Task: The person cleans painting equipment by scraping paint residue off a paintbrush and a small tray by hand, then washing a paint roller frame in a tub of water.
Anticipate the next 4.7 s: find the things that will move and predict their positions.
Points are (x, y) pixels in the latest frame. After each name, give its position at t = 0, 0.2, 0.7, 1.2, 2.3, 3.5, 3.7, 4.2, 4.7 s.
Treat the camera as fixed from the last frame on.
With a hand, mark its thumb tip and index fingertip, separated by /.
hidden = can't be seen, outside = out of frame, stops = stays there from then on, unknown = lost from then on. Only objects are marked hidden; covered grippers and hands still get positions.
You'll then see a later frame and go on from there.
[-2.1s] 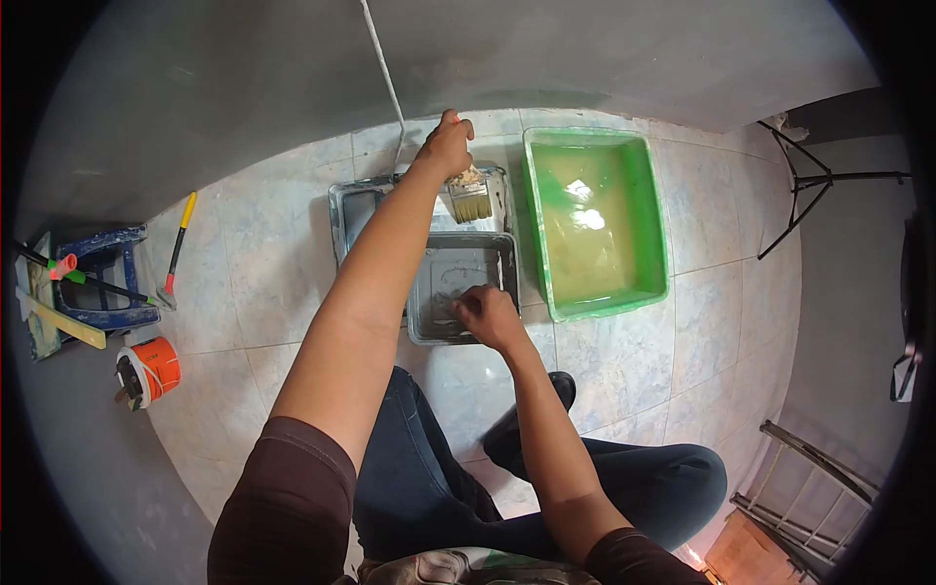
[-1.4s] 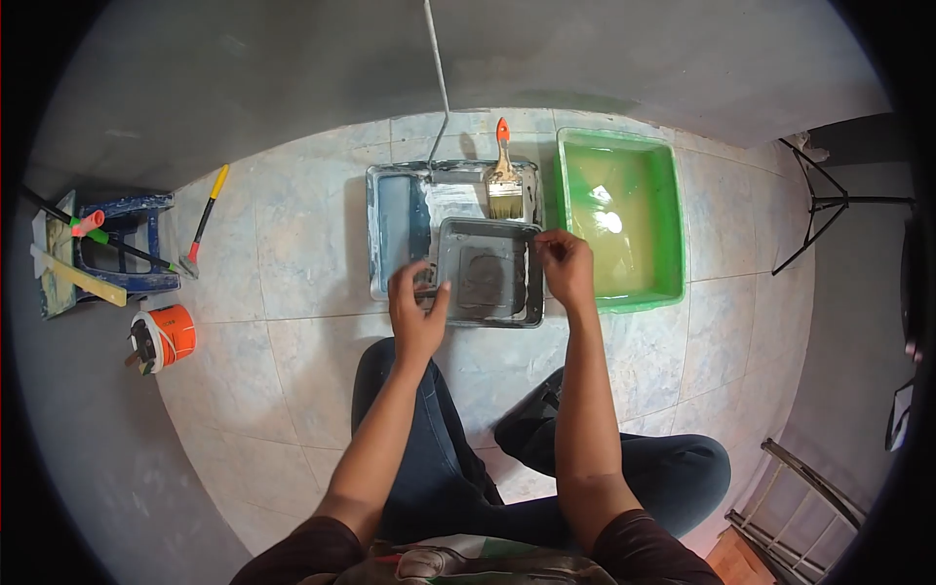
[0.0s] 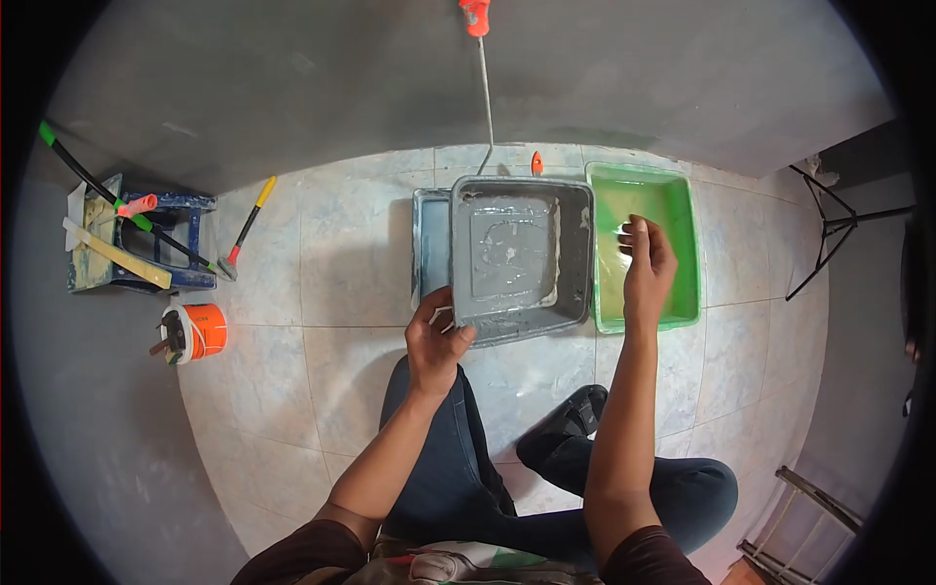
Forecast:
small gray plastic tray: (521, 259) (528, 257) (542, 271) (545, 271) (541, 271) (540, 270) (537, 271) (540, 280) (515, 267)
left hand: (473, 331)/(454, 290) (485, 330)/(462, 287) (489, 351)/(466, 293) (483, 353)/(462, 288) (486, 349)/(471, 286) (484, 342)/(481, 297) (480, 344)/(480, 291) (486, 361)/(484, 313) (472, 351)/(467, 296)
right hand: (633, 223)/(620, 221) (556, 248)/(559, 222) (503, 260)/(494, 210) (489, 258)/(493, 206) (490, 258)/(487, 213) (503, 269)/(499, 232) (496, 262)/(495, 227) (493, 273)/(487, 240) (493, 258)/(484, 229)

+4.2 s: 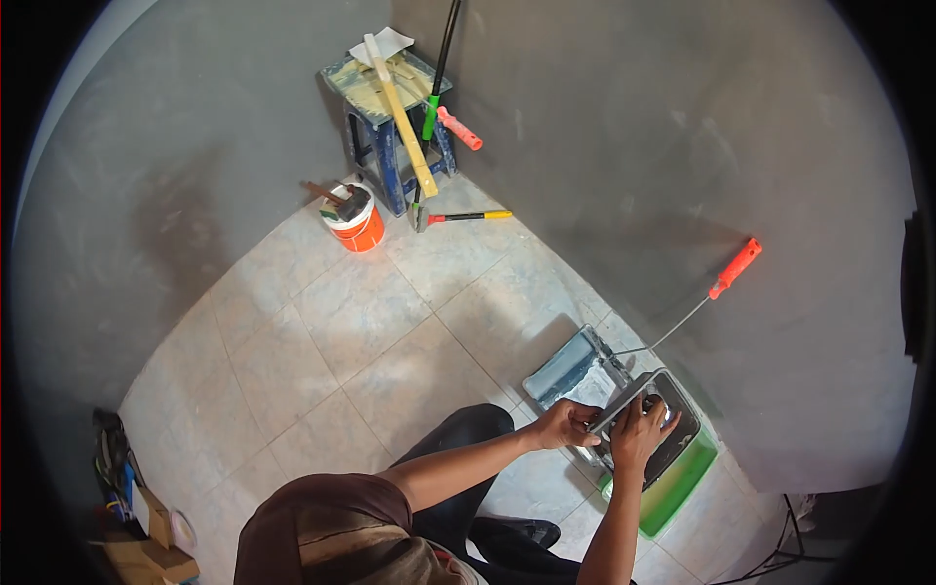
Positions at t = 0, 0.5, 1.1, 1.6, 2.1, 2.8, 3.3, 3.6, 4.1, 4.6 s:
paintbrush with orange-tipped handle: (673, 386) (673, 386) (673, 386) (673, 386) (673, 386) (673, 386) (673, 386) (655, 388) (651, 391) (644, 404)
small gray plastic tray: (648, 427) (640, 414) (634, 414) (664, 409) (675, 434) (620, 339) (573, 386) (577, 403) (567, 396) (558, 383)
left hand: (596, 442)/(608, 421) (593, 432)/(609, 407) (593, 437)/(601, 412) (614, 442)/(619, 404) (623, 471)/(632, 416) (580, 366)/(572, 349) (536, 381)/(528, 382) (541, 392)/(536, 397) (522, 387)/(525, 391) (508, 380)/(513, 384)
right hand: (630, 408)/(640, 392) (631, 401)/(639, 386) (625, 402)/(636, 382) (665, 423)/(683, 397) (697, 426)/(717, 412) (702, 424)/(716, 412) (634, 407)/(651, 405) (641, 392)/(660, 392) (639, 389)/(649, 389) (627, 412)/(630, 408)

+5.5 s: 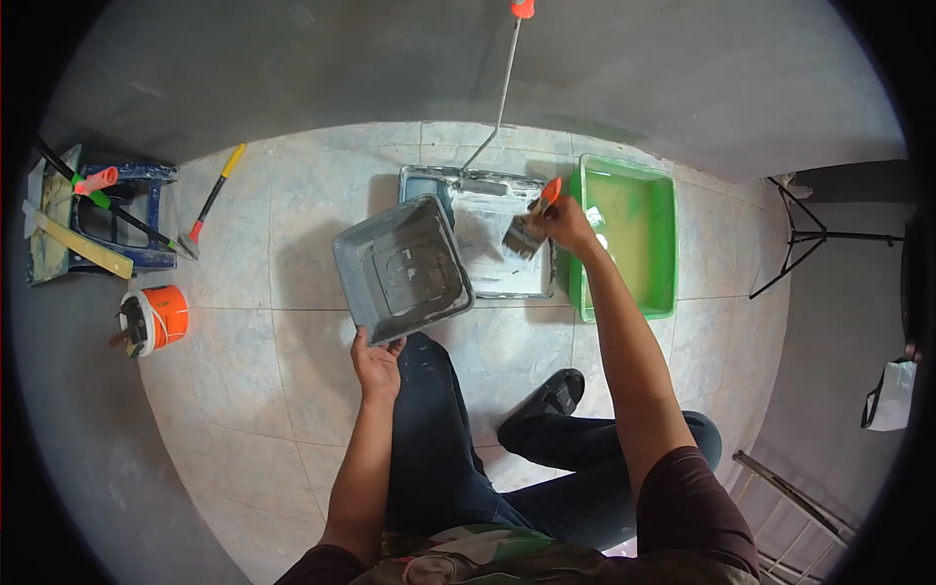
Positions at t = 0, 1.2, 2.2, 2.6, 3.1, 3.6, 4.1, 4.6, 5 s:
paintbrush with orange-tipped handle: (532, 222) (531, 274) (542, 280) stops
small gray plastic tray: (404, 269) (448, 272) (481, 247) stops
long paint roller with orange handle: (509, 73) (509, 73) (505, 70) (640, 80) (687, 292) (666, 344) (612, 329) (593, 334) (584, 331)
left hand: (357, 329)/(372, 318) (402, 316)/(405, 305) (429, 295)/(421, 293) (436, 291)/(449, 282) (748, 358)/(737, 374) (649, 391)/(647, 400) (618, 393)/(614, 396) (586, 400)/(584, 406) (575, 401)/(574, 406)
right hand: (530, 220)/(533, 213) (531, 293)/(523, 268) (483, 56)/(502, 62) (624, 73)/(629, 109) (683, 298)/(681, 283) (652, 315)/(653, 289) (618, 263)/(624, 244) (624, 262)/(625, 248) (618, 257)/(616, 242)

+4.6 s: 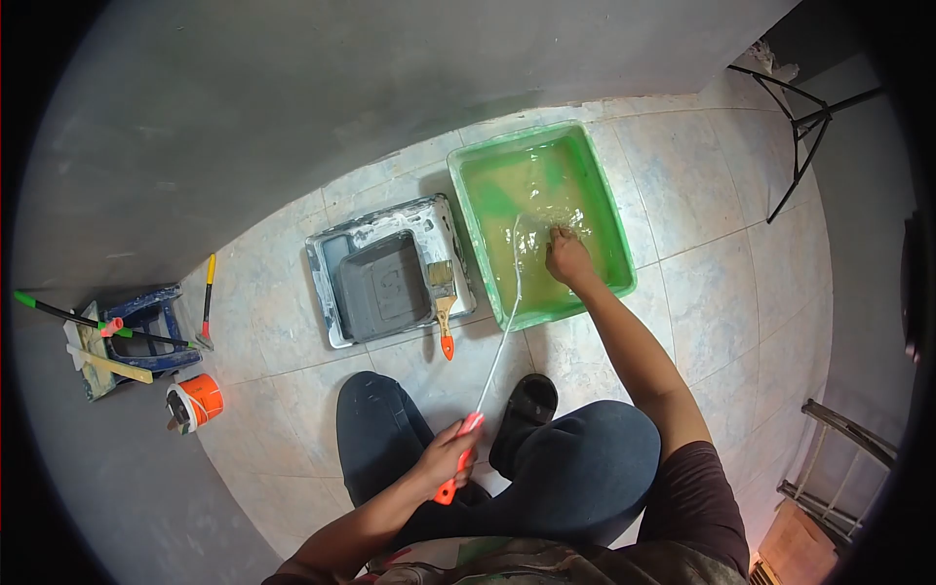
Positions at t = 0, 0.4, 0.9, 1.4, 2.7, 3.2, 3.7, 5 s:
long paint roller with orange handle: (502, 348) (489, 347) (479, 350) (477, 350) (477, 352) (474, 351) (478, 351) (495, 361)
left hand: (480, 428)/(487, 433) (467, 430)/(475, 434) (446, 432)/(452, 438) (439, 418)/(449, 426) (433, 418)/(444, 424) (439, 417)/(452, 423) (444, 417)/(456, 423) (477, 422)/(481, 430)
right hand: (554, 245)/(556, 227) (547, 241)/(543, 224) (536, 223)/(539, 217) (548, 216)/(550, 219) (543, 218)/(550, 225) (537, 217)/(541, 215) (545, 203)/(540, 221) (530, 252)/(536, 229)

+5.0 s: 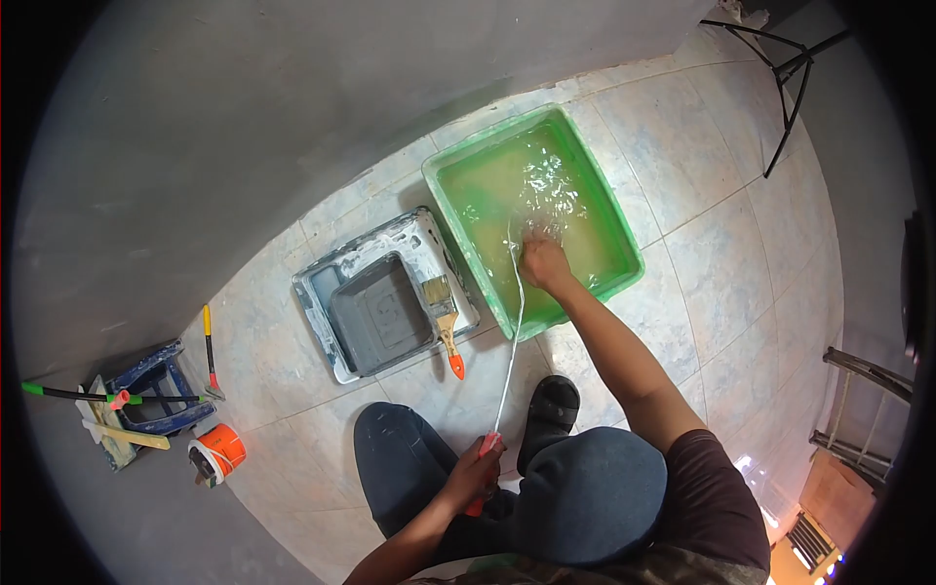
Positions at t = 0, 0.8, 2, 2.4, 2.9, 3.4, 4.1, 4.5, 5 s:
long paint roller with orange handle: (509, 371) (511, 366) (493, 399) (488, 391) (486, 384) (492, 392) (488, 389) (485, 386) (474, 382)
left hand: (500, 443)/(505, 449) (505, 435)/(507, 441) (453, 501)/(453, 511) (453, 501)/(452, 507) (452, 492)/(450, 497) (459, 493)/(451, 494) (450, 491)/(448, 498) (447, 490)/(443, 496) (441, 485)/(443, 490)
right hand: (527, 252)/(529, 226) (515, 229)/(532, 232) (537, 241)/(539, 216) (526, 219)/(538, 217) (524, 221)/(527, 209) (528, 217)/(535, 214) (533, 219)/(544, 215) (525, 228)/(537, 220) (550, 212)/(543, 233)

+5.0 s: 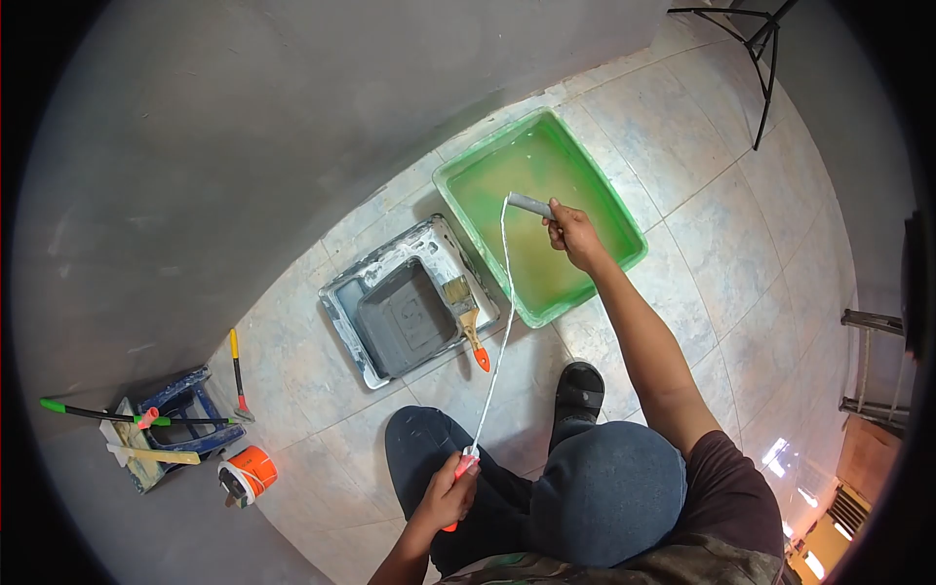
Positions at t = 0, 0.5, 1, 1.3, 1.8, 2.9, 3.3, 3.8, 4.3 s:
long paint roller with orange handle: (499, 363) (499, 361) (514, 363) (500, 362) (501, 362) (485, 365) (495, 367) (478, 369) (496, 368)
left hand: (475, 467)/(477, 473) (475, 464)/(476, 472) (482, 468)/(485, 474) (471, 467)/(472, 475) (473, 469)/(472, 476) (442, 473)/(443, 481) (450, 477)/(449, 478) (428, 476)/(429, 484) (453, 477)/(452, 485)
right hand: (552, 203)/(548, 223) (543, 214)/(544, 207) (559, 194)/(553, 214) (541, 207)/(537, 215) (535, 199)/(537, 211) (535, 226)/(535, 214) (531, 222)/(551, 231) (543, 229)/(534, 218) (530, 223)/(548, 225)

